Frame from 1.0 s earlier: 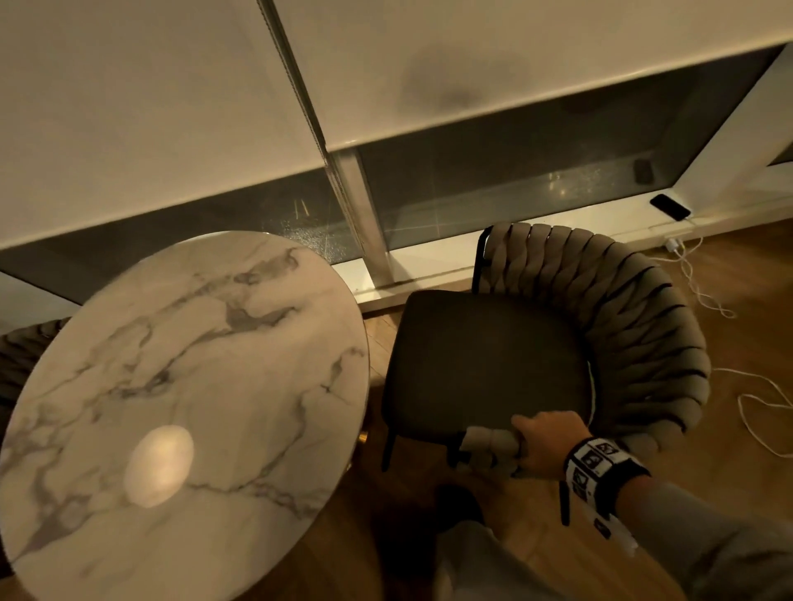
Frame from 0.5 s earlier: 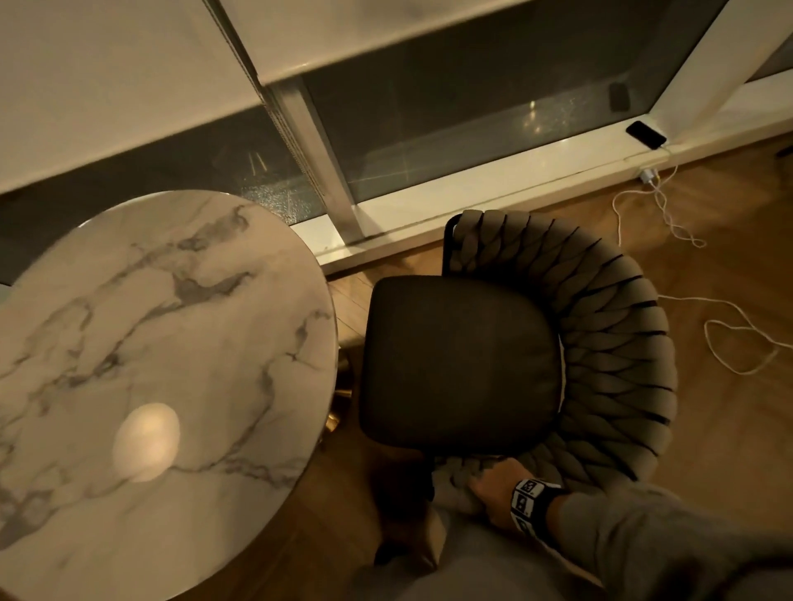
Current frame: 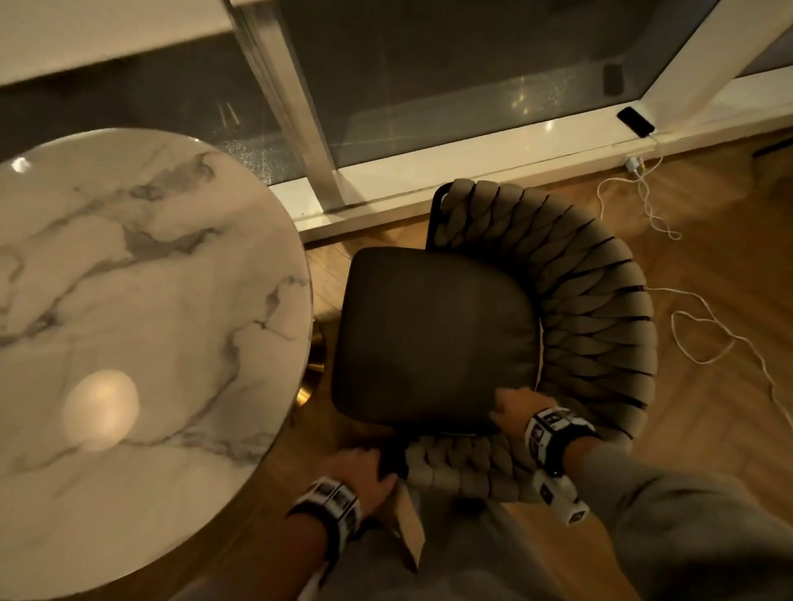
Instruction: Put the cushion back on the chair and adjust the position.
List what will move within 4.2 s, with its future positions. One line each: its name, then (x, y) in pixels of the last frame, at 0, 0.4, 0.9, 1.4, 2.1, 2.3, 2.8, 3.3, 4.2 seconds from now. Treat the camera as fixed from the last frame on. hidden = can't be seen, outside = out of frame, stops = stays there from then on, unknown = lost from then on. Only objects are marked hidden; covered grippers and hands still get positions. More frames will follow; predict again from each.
gray woven-back chair with dark seat cushion: hidden (497, 336) (482, 305) (427, 264) (426, 269) (419, 285) (397, 282) (390, 295) (391, 300)

